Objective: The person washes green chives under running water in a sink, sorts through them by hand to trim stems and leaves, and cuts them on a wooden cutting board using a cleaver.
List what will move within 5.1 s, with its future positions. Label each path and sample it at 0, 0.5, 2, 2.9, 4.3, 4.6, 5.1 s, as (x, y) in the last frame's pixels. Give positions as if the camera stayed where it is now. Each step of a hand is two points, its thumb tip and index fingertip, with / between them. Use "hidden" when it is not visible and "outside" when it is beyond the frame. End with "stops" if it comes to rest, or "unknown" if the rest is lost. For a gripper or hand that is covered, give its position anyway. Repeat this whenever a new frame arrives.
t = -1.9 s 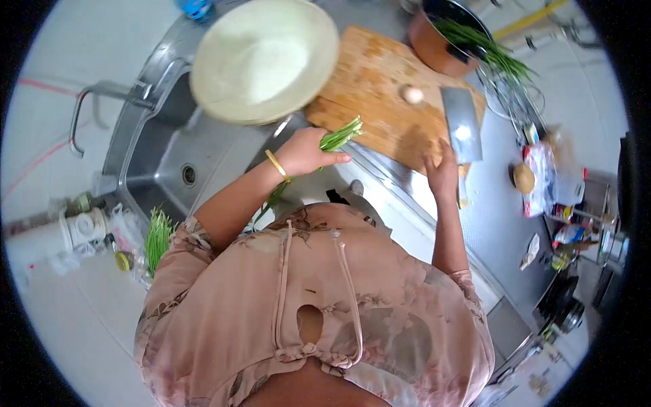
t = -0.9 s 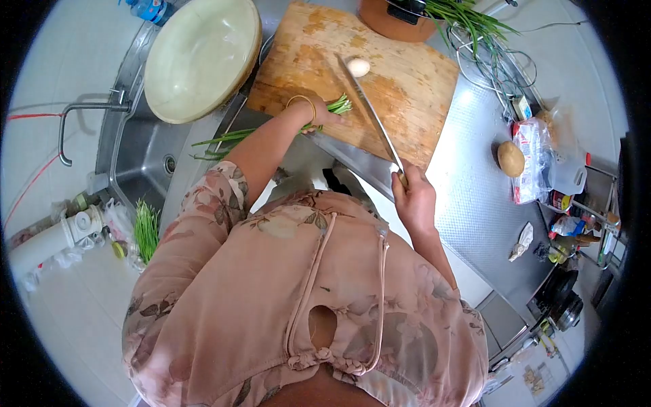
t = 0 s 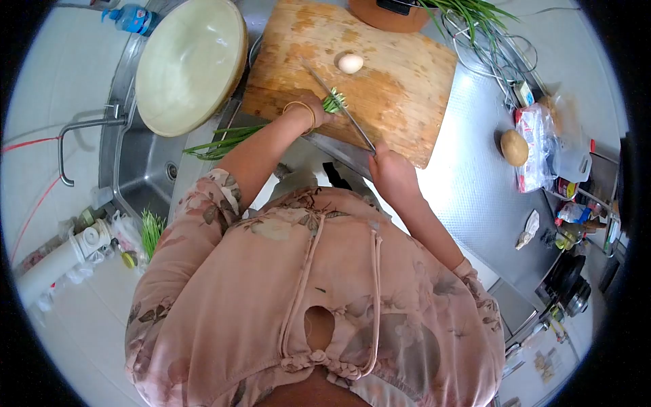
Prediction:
bunch of green chives: (262, 129) (294, 65) (280, 68) stops
steel cleaver: (345, 114) (351, 110) (409, 102) hidden hidden hidden hidden
bunch of green chives: hidden hidden hidden hidden hidden (148, 253) (141, 266)
pale chive stem trimmings: (340, 99) hidden (311, 112) (188, 257) hidden hidden hidden
left hand: (337, 120)/(313, 110) (313, 76)/(291, 73) (315, 102)/(310, 99) (190, 257)/(189, 255) (141, 244)/(140, 242) (142, 240)/(142, 238) (129, 250)/(130, 249)
right hand: (373, 158)/(381, 155) (372, 153)/(381, 146) (386, 131)/(398, 119) (211, 220)/(212, 221) (147, 215)/(150, 214) (139, 226)/(140, 225) (128, 245)/(128, 243)

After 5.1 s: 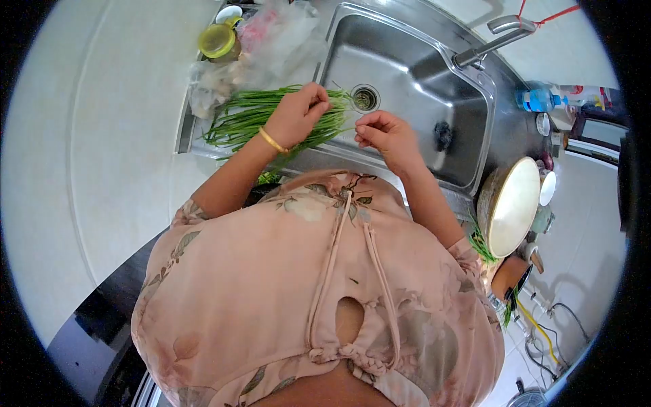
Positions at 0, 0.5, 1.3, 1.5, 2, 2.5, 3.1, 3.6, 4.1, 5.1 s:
bunch of green chives: (288, 137) (288, 163) (286, 144) (286, 142) (292, 145) (287, 141) (290, 143) (288, 140) stops
left hand: (326, 108)/(324, 104) (328, 120)/(328, 124) (315, 116)/(313, 124) (320, 116)/(317, 123) (336, 121)/(334, 130) (318, 115)/(316, 123) (331, 128)/(329, 124) (321, 116)/(316, 115) (328, 123)/(321, 119) (314, 125)/(312, 118)
right hand: (362, 128)/(360, 124) (340, 121)/(339, 114) (348, 116)/(346, 117) (355, 120)/(353, 120) (349, 123)/(347, 120) (352, 134)/(353, 132) (341, 136)/(342, 137) (344, 122)/(344, 118) (338, 119)/(337, 119) (338, 124)/(339, 114)

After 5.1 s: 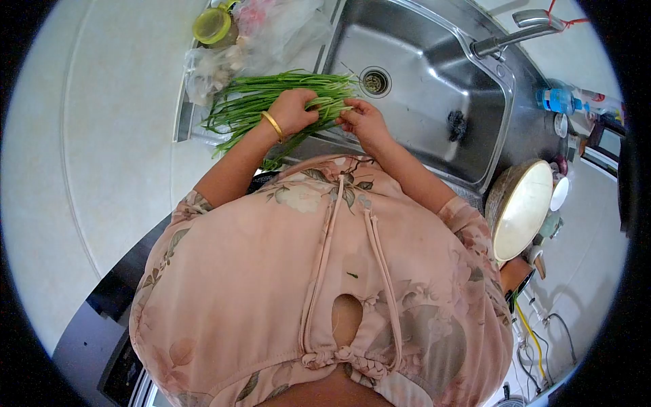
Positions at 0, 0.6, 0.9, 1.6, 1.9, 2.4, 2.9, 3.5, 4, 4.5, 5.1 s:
bunch of green chives: (285, 127) (285, 128) (287, 126) (277, 114) stops
right hand: (342, 113)/(344, 101) (342, 111)/(338, 101) (338, 111)/(334, 105) (342, 118)/(342, 117) (335, 110)/(336, 113) (351, 104)/(353, 104) (337, 103)/(336, 105) (338, 103)/(337, 104) (337, 100)/(336, 100) (336, 99)/(329, 99) (333, 93)/(327, 97)

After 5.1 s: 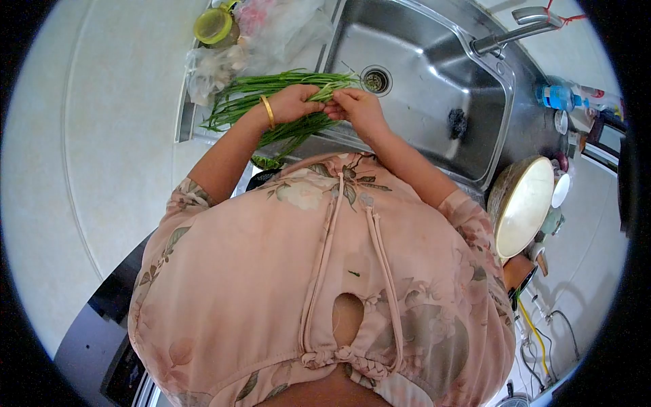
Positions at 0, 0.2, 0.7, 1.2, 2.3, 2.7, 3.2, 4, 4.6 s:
bunch of green chives: (279, 114) (279, 112) (277, 114) (273, 112) (269, 110) (271, 111) (271, 111) (270, 112) (265, 118)
left hand: (322, 109)/(324, 102) (323, 107)/(320, 97) (322, 107)/(319, 98) (322, 104)/(326, 99) (313, 90)/(311, 89) (316, 91)/(312, 89) (311, 89)/(307, 90) (312, 93)/(307, 93) (305, 94)/(308, 86)
right hand: (336, 92)/(330, 96) (351, 91)/(348, 98) (350, 113)/(350, 111) (338, 89)/(338, 86) (336, 108)/(339, 106) (325, 104)/(330, 102) (361, 98)/(360, 99) (354, 84)/(359, 75) (341, 100)/(340, 97)

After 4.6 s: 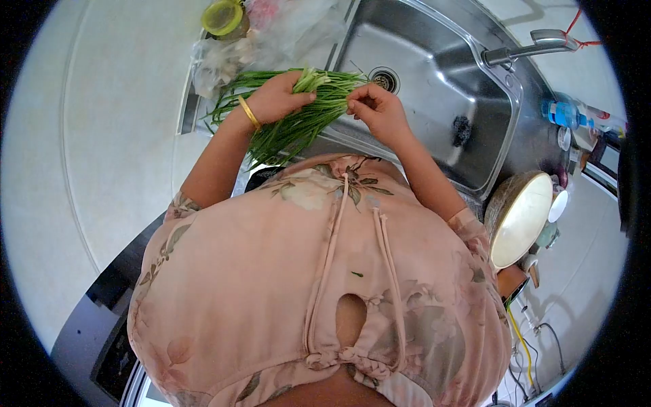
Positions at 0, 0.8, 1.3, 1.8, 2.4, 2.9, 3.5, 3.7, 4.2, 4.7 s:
bunch of green chives: (272, 117) (276, 120) (276, 119) (278, 121) (279, 125) (278, 127) (247, 111) (223, 108) (261, 100) (263, 102)
left hand: (315, 96)/(318, 87) (323, 98)/(329, 96) (321, 98)/(325, 95) (323, 107)/(330, 98) (323, 116)/(326, 94) (323, 117)/(330, 101) (288, 101)/(283, 92) (277, 97)/(272, 84) (308, 87)/(306, 71) (303, 79)/(301, 65)
right hand: (350, 104)/(350, 100) (330, 90)/(332, 84) (341, 86)/(337, 77) (332, 89)/(327, 79) (326, 87)/(325, 61) (324, 92)/(325, 67) (344, 80)/(346, 77) (338, 77)/(341, 73) (324, 76)/(324, 67) (322, 114)/(318, 100)

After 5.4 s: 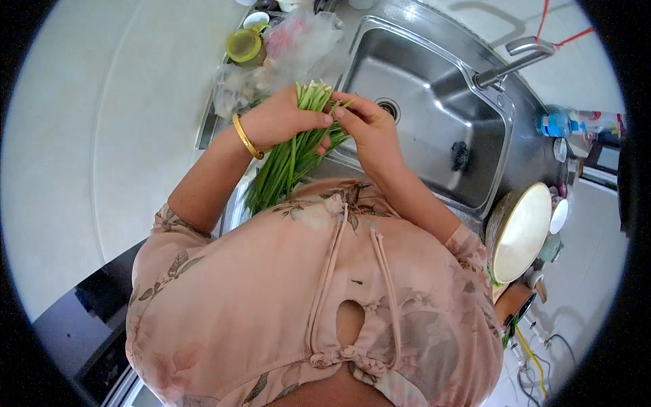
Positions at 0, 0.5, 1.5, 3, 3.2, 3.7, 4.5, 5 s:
steel cleaver: hidden hidden (479, 360) (468, 339) (467, 343) (466, 329) (466, 323) (468, 323)
bunch of green chives: (287, 153) (378, 205) (468, 338) (449, 309) (449, 308) (449, 309) (449, 307) (455, 312)
left hand: (334, 119)/(337, 116) (421, 196)/(426, 194) (470, 339)/(472, 332) (448, 318)/(449, 315) (449, 317)/(450, 314) (451, 317)/(451, 314) (451, 316)/(450, 314) (455, 321)/(455, 317)
right hand: (337, 111)/(332, 98) (425, 187)/(426, 182) (475, 342)/(481, 336) (453, 347)/(450, 345) (452, 352)/(449, 352) (452, 348)/(451, 348) (455, 342)/(452, 344) (453, 336)/(452, 340)

